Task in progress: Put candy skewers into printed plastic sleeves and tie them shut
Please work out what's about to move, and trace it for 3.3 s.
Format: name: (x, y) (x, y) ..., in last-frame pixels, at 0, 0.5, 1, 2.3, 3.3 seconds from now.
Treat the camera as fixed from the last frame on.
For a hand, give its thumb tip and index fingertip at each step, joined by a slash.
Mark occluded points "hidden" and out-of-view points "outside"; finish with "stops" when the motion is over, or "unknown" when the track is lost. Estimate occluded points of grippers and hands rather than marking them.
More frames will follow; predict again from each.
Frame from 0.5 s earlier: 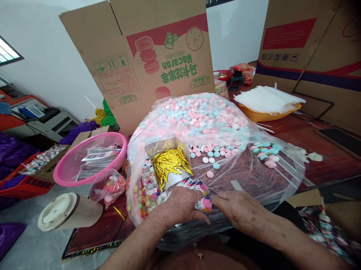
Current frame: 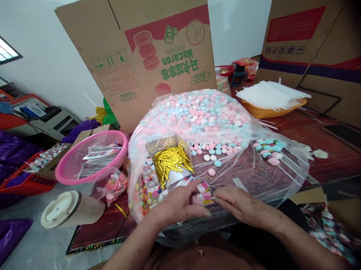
pastel candy skewer: (196, 200) (189, 215) (183, 220) hidden (166, 203)
printed clear plastic sleeve: (197, 199) (192, 208) (184, 217) hidden (166, 201)
left hand: (207, 212)/(204, 190) (200, 205)/(202, 213) (197, 202)/(197, 208) unknown

